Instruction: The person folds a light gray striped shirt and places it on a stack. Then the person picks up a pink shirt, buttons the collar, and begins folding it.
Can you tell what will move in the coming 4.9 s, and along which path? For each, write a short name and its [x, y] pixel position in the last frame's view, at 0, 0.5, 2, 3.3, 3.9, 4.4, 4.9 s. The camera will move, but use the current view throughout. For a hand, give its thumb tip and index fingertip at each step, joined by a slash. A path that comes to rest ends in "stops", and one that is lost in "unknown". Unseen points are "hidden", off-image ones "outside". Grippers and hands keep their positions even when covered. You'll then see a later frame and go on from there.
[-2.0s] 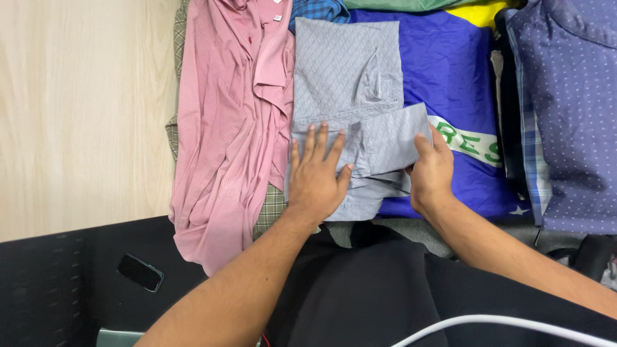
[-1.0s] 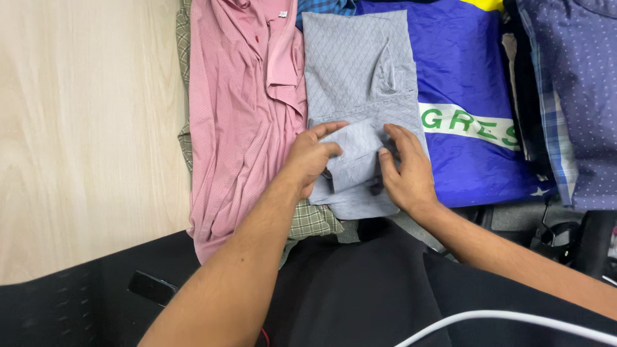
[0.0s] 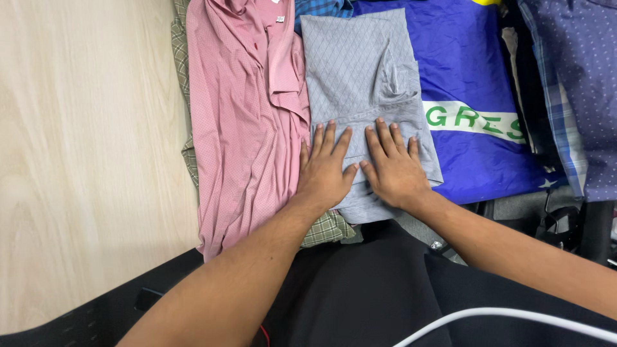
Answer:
light gray striped shirt: [366, 112] [367, 117] outside outside outside outside outside
left hand: [354, 168]/[347, 129] [349, 151]/[303, 139] outside/[562, 100] outside outside outside outside
right hand: [364, 162]/[371, 125] [380, 140]/[397, 124] outside/[613, 49] outside outside outside [613, 86]/outside

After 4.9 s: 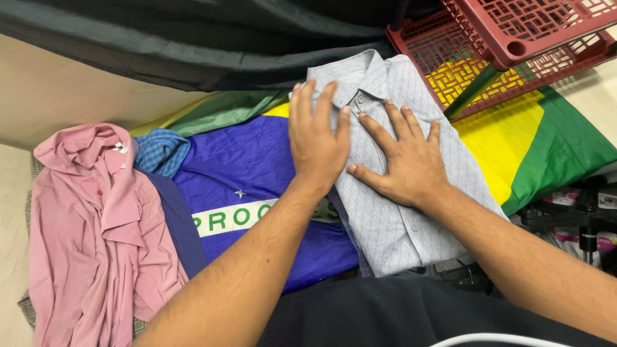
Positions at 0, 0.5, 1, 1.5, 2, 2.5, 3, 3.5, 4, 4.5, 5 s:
pink shirt: [96, 231] [96, 231] [96, 231] [96, 231] [96, 231] [28, 288] [4, 307] outside outside outside outside
left hand: [347, 111]/[333, 84] [389, 122]/[375, 89] [387, 125]/[372, 90] [297, 197]/[279, 166] [172, 241]/[166, 233] [163, 239]/[153, 223] [165, 261]/[170, 248] [127, 258]/[141, 247] [72, 301]/[79, 279] [65, 282]/[86, 247] [14, 294]/[13, 284]
right hand: [351, 173]/[366, 116] [372, 203]/[390, 142] [371, 204]/[389, 145] [315, 194]/[321, 156] [208, 277]/[215, 268] [167, 258]/[180, 252] [174, 226]/[176, 221] [143, 275]/[144, 279] [159, 264]/[153, 257] [269, 174]/[247, 163] [266, 141]/[272, 129]

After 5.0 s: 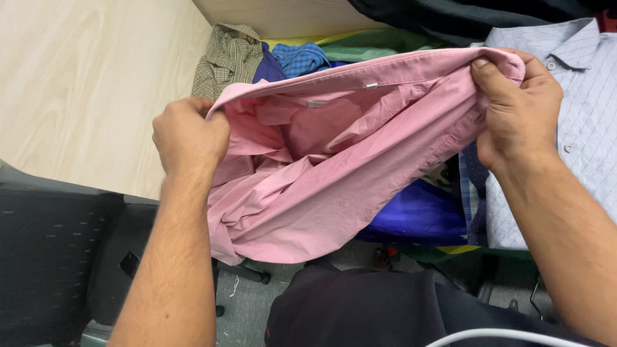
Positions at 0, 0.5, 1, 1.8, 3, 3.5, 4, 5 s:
pink shirt: [337, 159] [267, 213] [208, 177] [362, 225] outside outside [340, 221] [317, 151]
left hand: [218, 109]/[215, 104] [321, 178]/[318, 170] [309, 161]/[314, 122] [394, 272]/[410, 289] [442, 319]/[408, 252] [283, 248]/[302, 231] [334, 142]/[327, 136] [325, 91]/[331, 104]
right hand: [478, 59]/[487, 51] [357, 163]/[366, 117] [317, 172]/[318, 154] [467, 134]/[458, 168] [462, 257]/[425, 216] [484, 210]/[495, 164] [392, 127]/[400, 112] [366, 106]/[360, 99]

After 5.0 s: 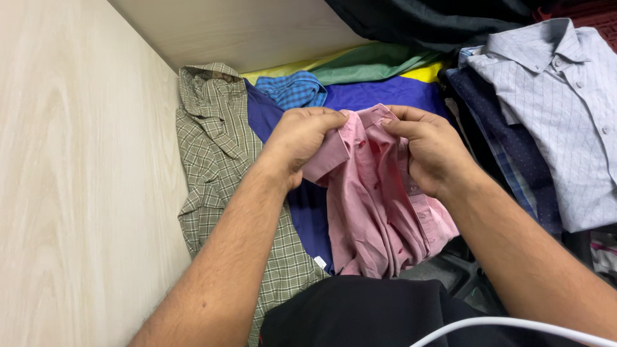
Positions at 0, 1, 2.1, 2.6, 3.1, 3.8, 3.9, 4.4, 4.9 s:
pink shirt: [376, 193] [391, 206] [390, 211] [387, 209] [387, 209] [383, 209] [382, 209] [383, 210] [390, 201]
left hand: [344, 114]/[350, 126] [363, 135]/[368, 137] [355, 146]/[361, 147] [355, 146]/[363, 150] [363, 147]/[375, 132] [372, 141]/[364, 139] [372, 143]/[362, 141] [358, 151]/[351, 146] [372, 140]/[369, 133]
right hand: [387, 121]/[376, 114] [383, 138]/[377, 131] [374, 152]/[371, 140] [368, 155]/[370, 144] [374, 152]/[372, 140] [375, 138]/[380, 134] [372, 140]/[379, 134] [363, 152]/[363, 145] [378, 140]/[369, 143]

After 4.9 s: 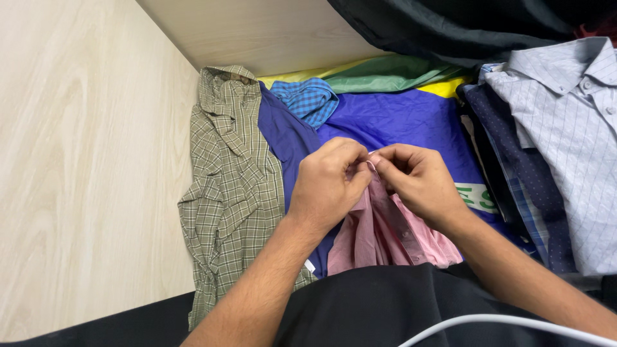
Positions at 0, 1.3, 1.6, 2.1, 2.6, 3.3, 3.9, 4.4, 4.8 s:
pink shirt: [381, 224] [381, 207] [366, 183] [368, 213] [368, 205] [362, 207] [363, 212] [369, 205] [373, 206]
left hand: [366, 163]/[363, 155] [402, 115]/[374, 135] [355, 50]/[341, 65] [353, 158]/[350, 159] [353, 167]/[352, 165] [339, 183]/[326, 169] [336, 188]/[334, 188] [349, 171]/[354, 168] [365, 181]/[359, 176]
right hand: [375, 162]/[367, 163] [415, 155]/[407, 158] [396, 131]/[392, 139] [376, 162]/[368, 163] [368, 164]/[368, 163] [378, 159]/[375, 172] [377, 158]/[377, 175] [385, 145]/[375, 158] [377, 163]/[371, 166]

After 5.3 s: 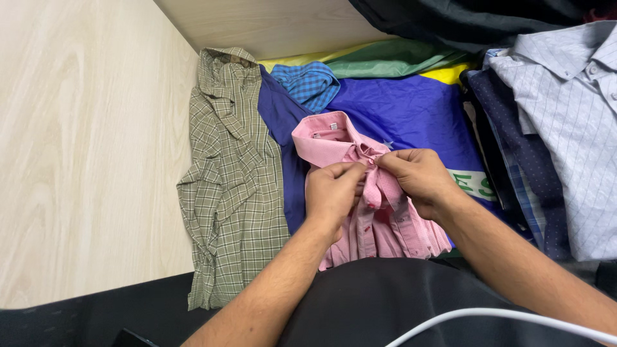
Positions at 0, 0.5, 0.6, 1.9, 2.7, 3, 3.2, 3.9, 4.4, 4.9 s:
left hand: [366, 166]/[369, 169] [356, 162]/[355, 166] [354, 162]/[352, 164] [360, 161]/[366, 166] [362, 171]/[369, 177] [359, 173]/[365, 178] [354, 174]/[361, 176] [360, 153]/[360, 147] [377, 179]/[372, 177] [368, 148]/[360, 140]
right hand: [380, 158]/[373, 167] [372, 155]/[372, 158] [373, 154]/[371, 157] [374, 166]/[369, 164] [374, 177]/[373, 169] [370, 181]/[367, 170] [367, 179]/[364, 169] [369, 181]/[371, 163] [396, 151]/[392, 155] [407, 141]/[406, 141]

